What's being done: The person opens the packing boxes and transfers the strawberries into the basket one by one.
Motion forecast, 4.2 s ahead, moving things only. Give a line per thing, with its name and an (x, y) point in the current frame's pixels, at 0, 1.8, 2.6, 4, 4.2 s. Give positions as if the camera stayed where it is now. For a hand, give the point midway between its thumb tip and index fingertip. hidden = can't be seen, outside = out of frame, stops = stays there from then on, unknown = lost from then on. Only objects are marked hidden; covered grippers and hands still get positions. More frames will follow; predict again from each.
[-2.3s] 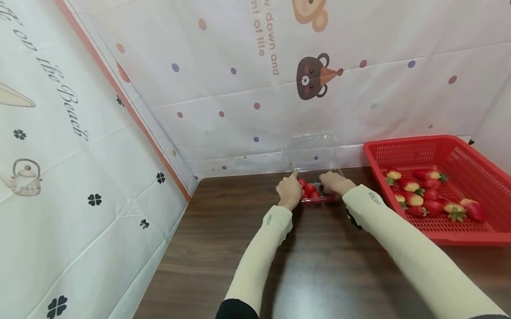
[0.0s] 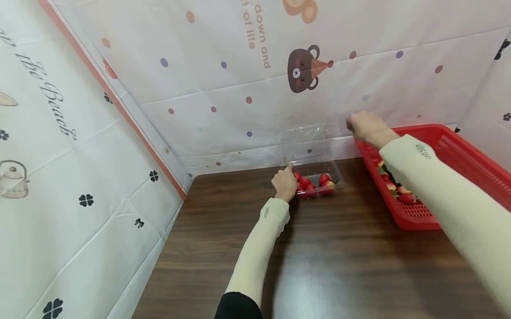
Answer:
red strawberry: (324, 179) (324, 179) (318, 180) (317, 166) (321, 152)

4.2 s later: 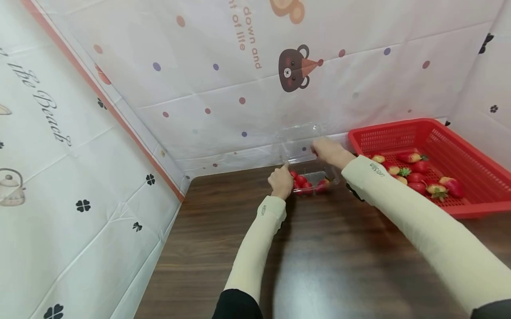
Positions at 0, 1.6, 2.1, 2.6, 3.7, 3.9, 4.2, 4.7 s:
red strawberry: (315, 150) hidden (398, 164) stops
red and yellow strawberry: (323, 184) (323, 184) (323, 184) (323, 184) (313, 176) stops

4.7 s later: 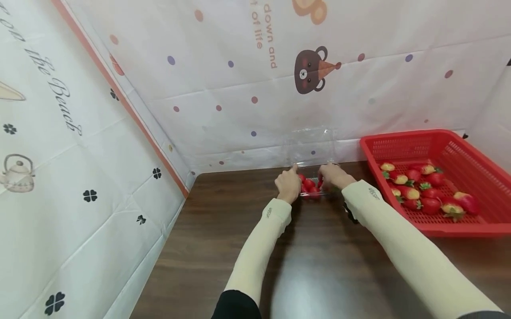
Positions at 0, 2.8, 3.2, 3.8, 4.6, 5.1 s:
small red strawberry: (314, 191) (314, 191) (314, 191) (313, 190) (325, 186) (326, 186)

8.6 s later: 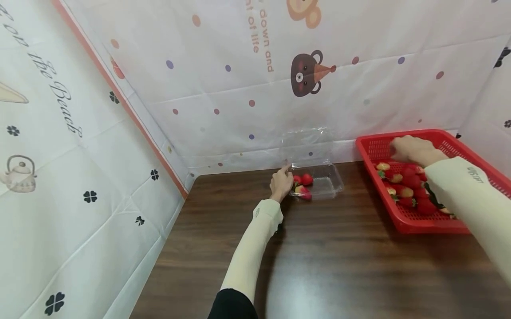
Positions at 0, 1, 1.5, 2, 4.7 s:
right hand: (396, 158) (310, 186) (313, 187) unknown

